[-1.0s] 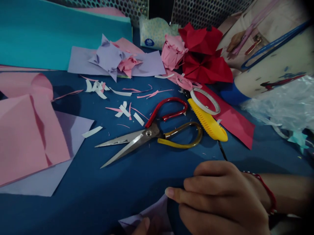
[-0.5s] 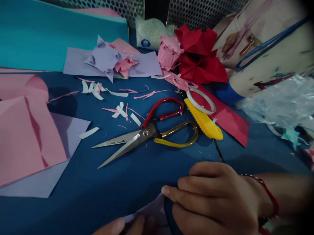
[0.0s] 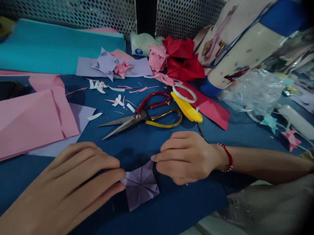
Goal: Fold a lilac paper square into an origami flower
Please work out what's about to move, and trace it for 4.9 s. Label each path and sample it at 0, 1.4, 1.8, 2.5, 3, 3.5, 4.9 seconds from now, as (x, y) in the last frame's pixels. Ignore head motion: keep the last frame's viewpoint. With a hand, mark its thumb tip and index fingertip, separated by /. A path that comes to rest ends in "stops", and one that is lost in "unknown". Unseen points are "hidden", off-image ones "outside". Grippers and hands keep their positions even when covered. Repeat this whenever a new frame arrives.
lilac origami paper: (141, 185) (137, 178) (136, 179) (136, 179) (135, 181) (136, 179) (141, 184)
left hand: (112, 177)/(123, 179) (121, 200)/(134, 189) (122, 215)/(133, 188) (119, 208)/(131, 189) (120, 209)/(132, 189) (117, 195)/(134, 182) (124, 223)/(142, 191)
right hand: (159, 173)/(153, 169) (137, 168)/(145, 169) (135, 181)/(143, 175) (134, 183)/(139, 172) (141, 187)/(144, 173) (142, 184)/(143, 174) (138, 176)/(142, 169)

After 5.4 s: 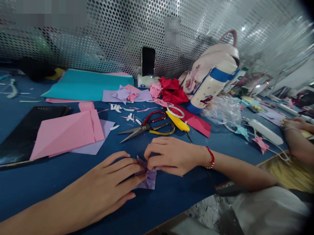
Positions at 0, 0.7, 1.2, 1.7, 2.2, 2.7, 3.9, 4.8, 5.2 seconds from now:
lilac origami paper: (148, 174) (148, 176) (146, 178) (149, 175) (152, 175) (153, 177) (153, 178) (154, 175) (154, 175)
left hand: (141, 192)/(147, 179) (135, 183)/(148, 177) (135, 187)/(148, 180) (143, 205)/(149, 180) (150, 208)/(153, 182) (151, 212)/(152, 185) (152, 213)/(153, 184) (149, 208)/(154, 180) (152, 209)/(154, 182)
right hand: (151, 166)/(150, 170) (145, 159)/(153, 162) (146, 176)/(151, 170) (151, 156)/(152, 163) (151, 156)/(153, 162) (149, 163)/(149, 163) (150, 161)/(146, 165) (148, 162)/(153, 159) (150, 161)/(159, 162)

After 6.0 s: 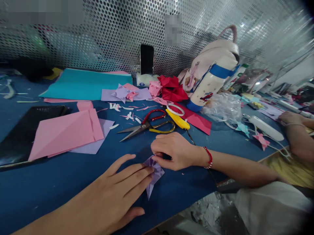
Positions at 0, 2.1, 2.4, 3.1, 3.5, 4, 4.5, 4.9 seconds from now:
right hand: (151, 157)/(161, 159) (148, 165)/(158, 161) (150, 164)/(159, 160) (151, 163)/(158, 161) (149, 164)/(158, 161) (150, 161)/(158, 160) (151, 161)/(158, 161) (147, 164)/(154, 159)

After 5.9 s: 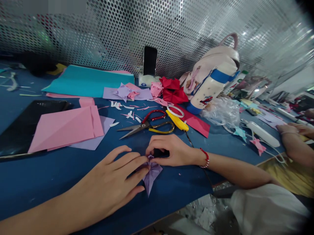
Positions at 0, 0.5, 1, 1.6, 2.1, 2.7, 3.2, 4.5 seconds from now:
left hand: (149, 184)/(151, 170) (146, 184)/(149, 172) (143, 149)/(143, 154) (151, 148)/(150, 155) (151, 151)/(151, 157) (150, 151)/(149, 157) (152, 151)/(148, 157) (148, 150)/(149, 157)
right hand: (147, 162)/(146, 158) (148, 159)/(148, 159) (145, 160)/(149, 157) (144, 161)/(154, 156) (144, 161)/(154, 156) stops

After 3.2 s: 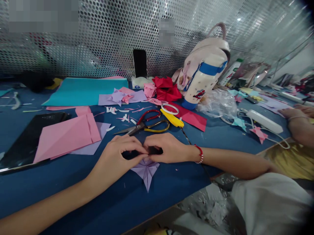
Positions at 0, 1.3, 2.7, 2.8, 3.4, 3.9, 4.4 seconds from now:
left hand: (148, 150)/(145, 156) (144, 150)/(145, 157) (140, 165)/(147, 166) (142, 170)/(147, 169) (142, 169)/(145, 171) (139, 168)/(145, 170) (140, 167)/(148, 168)

